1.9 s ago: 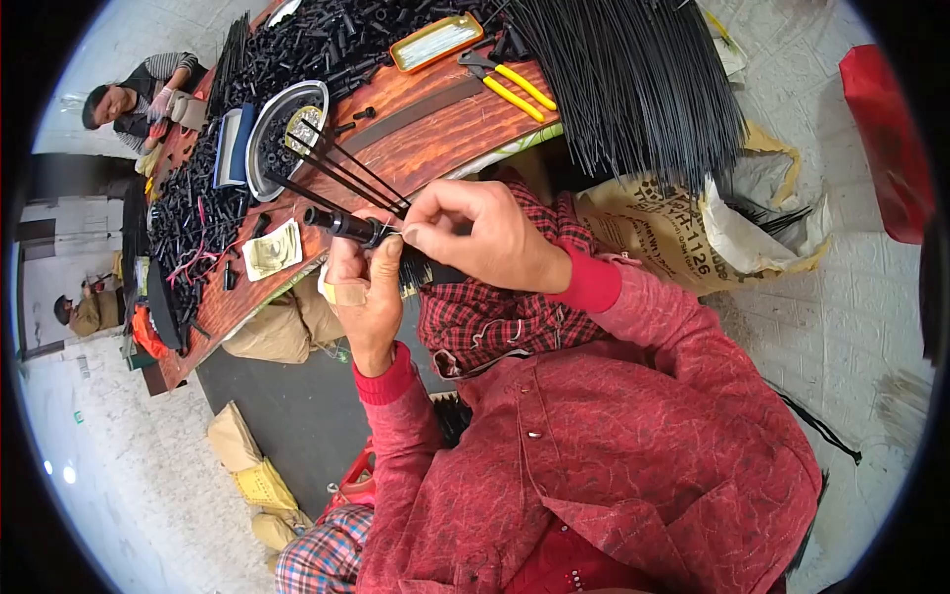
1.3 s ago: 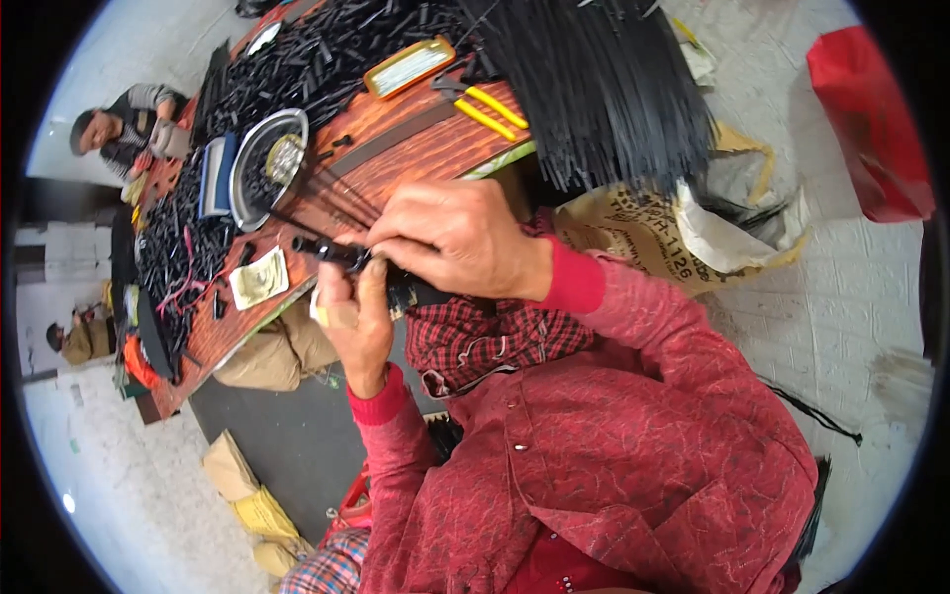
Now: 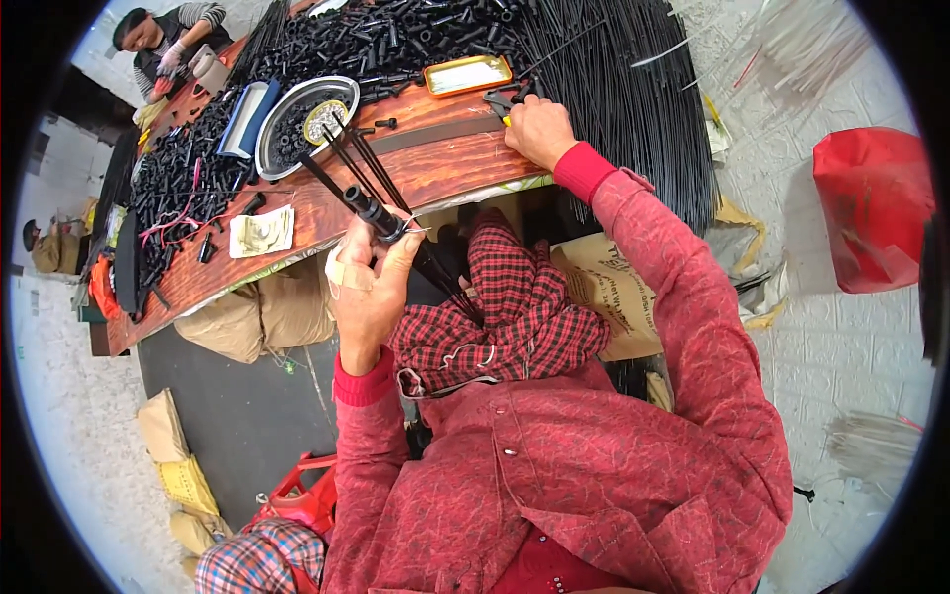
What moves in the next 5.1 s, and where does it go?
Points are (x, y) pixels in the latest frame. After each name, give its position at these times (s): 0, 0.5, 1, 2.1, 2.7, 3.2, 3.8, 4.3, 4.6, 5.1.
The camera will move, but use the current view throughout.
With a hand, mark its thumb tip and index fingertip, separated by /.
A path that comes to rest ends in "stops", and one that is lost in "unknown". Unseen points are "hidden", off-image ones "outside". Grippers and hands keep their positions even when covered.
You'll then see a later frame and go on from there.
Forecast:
black umbrella rib frame: (399, 238) (395, 235) (404, 233) (396, 243) (399, 266) (386, 259) (386, 264) (371, 250) (381, 244) (372, 246)
yellow-handled pliers: (509, 113) (476, 189) (471, 182) (463, 210) (472, 262) (467, 252) (465, 260) (441, 238) (453, 240) (465, 246)
left hand: (411, 234)/(401, 225) (410, 234)/(400, 222) (416, 235)/(404, 213) (407, 248)/(397, 223) (403, 265)/(399, 232) (391, 265)/(382, 232) (393, 270)/(385, 236) (377, 257)/(372, 230) (384, 252)/(378, 222) (380, 252)/(377, 224)
right hand: (513, 124)/(524, 114) (494, 208)/(493, 202) (507, 189)/(489, 164) (480, 238)/(504, 199) (472, 246)/(543, 278) (487, 252)/(521, 299) (499, 257)/(517, 305) (483, 273)/(480, 239) (485, 267)/(490, 260) (493, 264)/(491, 273)

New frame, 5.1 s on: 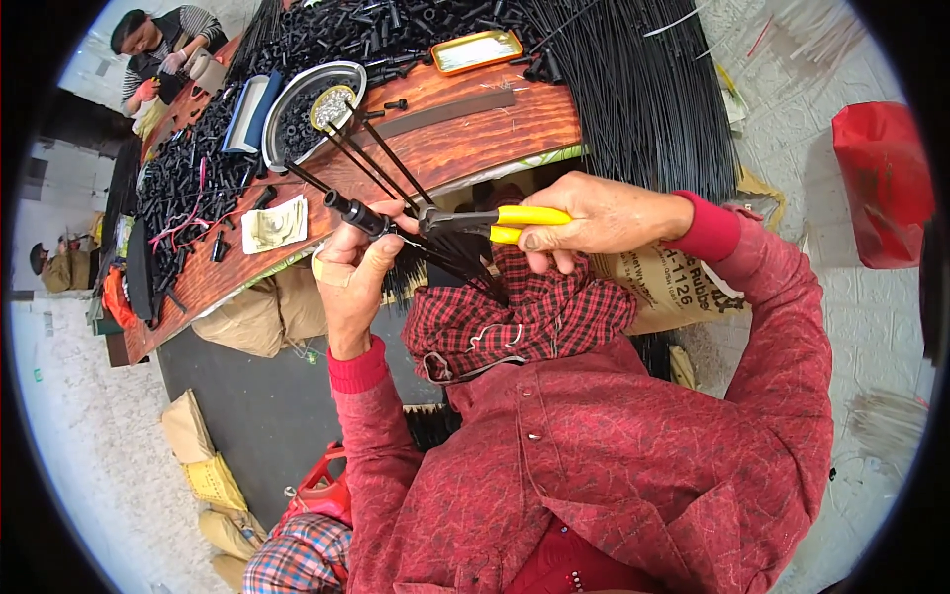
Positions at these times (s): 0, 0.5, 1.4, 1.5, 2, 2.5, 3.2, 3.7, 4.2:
black umbrella rib frame: (392, 230) (399, 230) (398, 232) (399, 228) (402, 227) (403, 231) (408, 237) (414, 225) (412, 226)
yellow-handled pliers: (494, 224) (480, 215) (479, 191) (491, 196) (484, 210) (485, 215) (493, 231) (498, 206) (497, 223)
left hand: (401, 236)/(395, 206) (410, 237)/(401, 209) (409, 242)/(399, 200) (410, 238)/(401, 194) (410, 236)/(396, 197) (411, 241)/(399, 203) (416, 249)/(405, 214) (424, 238)/(415, 204) (424, 243)/(413, 209)
right hand: (523, 242)/(519, 252) (516, 228)/(494, 231) (500, 200)/(493, 219) (516, 208)/(507, 218) (523, 227)/(500, 214) (523, 225)/(495, 208) (517, 254)/(535, 264) (542, 242)/(527, 182) (540, 250)/(548, 239)

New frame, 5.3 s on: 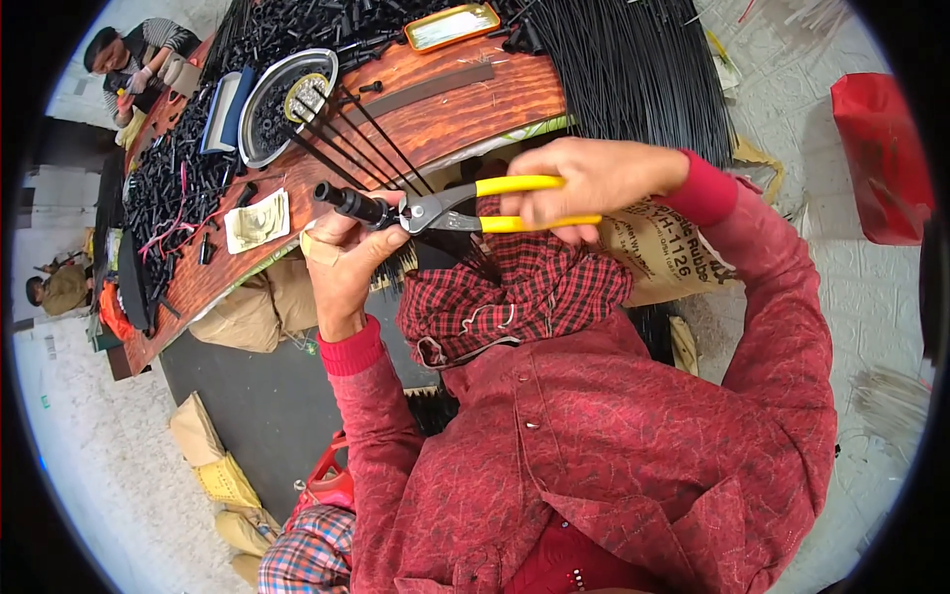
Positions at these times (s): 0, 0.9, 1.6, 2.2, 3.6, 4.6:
black umbrella rib frame: (395, 218) (392, 210) (386, 211) (376, 206) (325, 245) (327, 231)
yellow-handled pliers: (479, 205) (477, 201) (470, 206) (477, 203) (296, 95) (297, 100)
left hand: (406, 236)/(393, 199) (402, 225)/(390, 188) (396, 225)/(385, 189) (377, 215)/(367, 169) (316, 258)/(319, 226) (314, 236)/(320, 211)
right hand: (526, 208)/(525, 213) (526, 231)/(496, 226) (499, 226)/(506, 233) (505, 218)/(502, 222) (314, 89)/(310, 86) (313, 94)/(317, 87)

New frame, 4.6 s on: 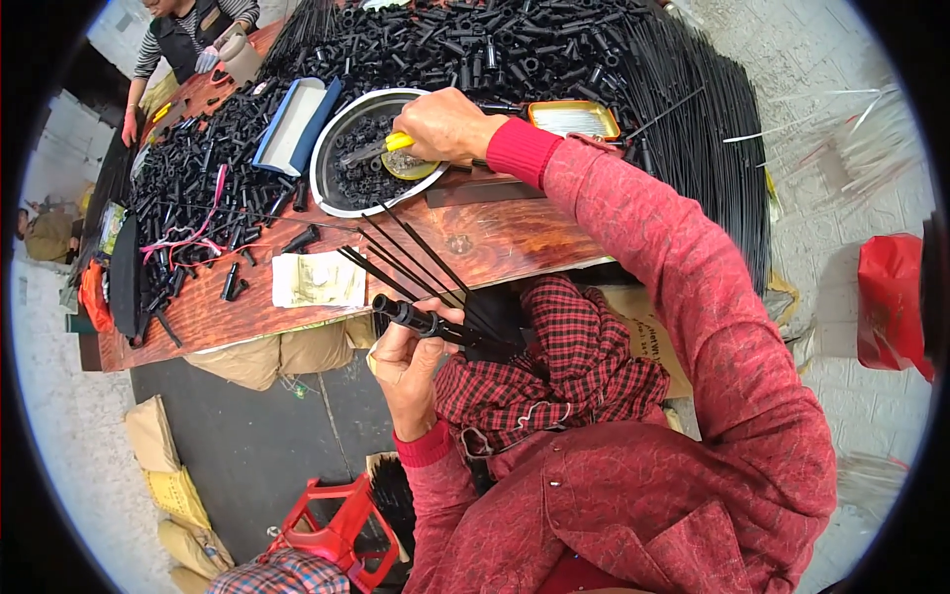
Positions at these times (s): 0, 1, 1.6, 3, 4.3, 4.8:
black umbrella rib frame: (445, 328) (438, 305) (509, 320) (526, 319) (545, 313) (538, 307)
yellow-handled pliers: (390, 144) (407, 107) (569, 261) (586, 317) (606, 271) (601, 272)
left hand: (436, 335)/(431, 299) (436, 310)/(425, 279) (523, 320)/(508, 296) (542, 317)/(529, 292) (556, 320)/(537, 274) (549, 316)/(528, 274)
right hand: (413, 144)/(416, 137) (410, 140)/(423, 138) (542, 306)/(535, 297) (572, 314)/(574, 305) (577, 292)/(561, 296) (571, 291)/(550, 293)

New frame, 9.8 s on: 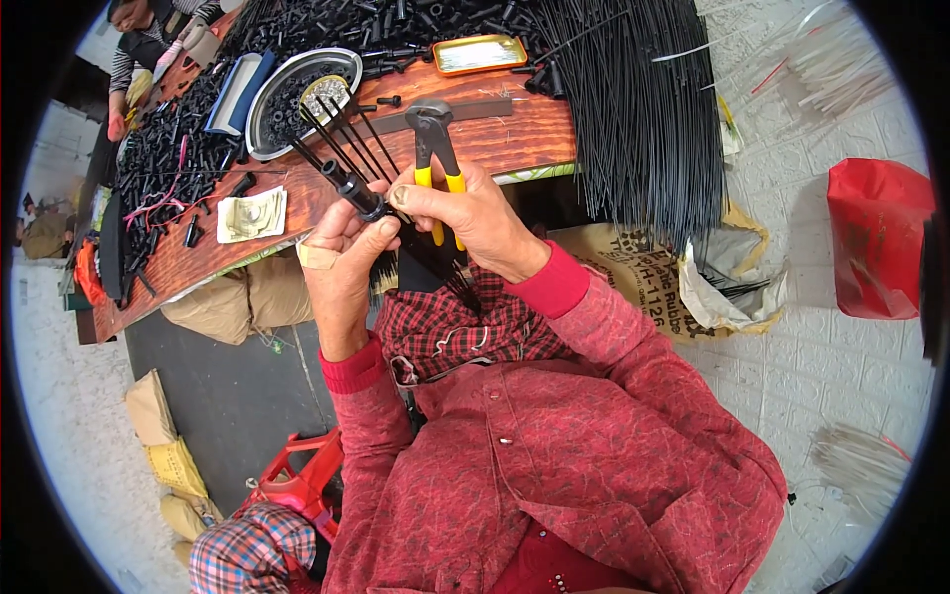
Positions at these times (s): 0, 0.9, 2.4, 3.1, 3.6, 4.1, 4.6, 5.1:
black umbrella rib frame: (383, 212) (382, 223) (360, 206) (380, 227) (382, 230) (365, 229) (347, 240) (358, 246)
yellow-handled pliers: (438, 174) (419, 183) (445, 194) (460, 196) (460, 200) (444, 222) (423, 249) (434, 275)
left hand: (389, 218)/(375, 184) (389, 226)/(377, 192) (384, 212)/(370, 190) (397, 228)/(386, 190) (395, 234)/(389, 193) (376, 235)/(369, 203) (361, 242)/(356, 216) (380, 253)/(365, 222)
right hand: (399, 193)/(395, 200) (400, 207)/(404, 198) (417, 219)/(425, 218) (467, 218)/(474, 228) (459, 220)/(479, 231) (424, 242)/(448, 257) (401, 262)/(421, 281) (408, 280)/(438, 314)

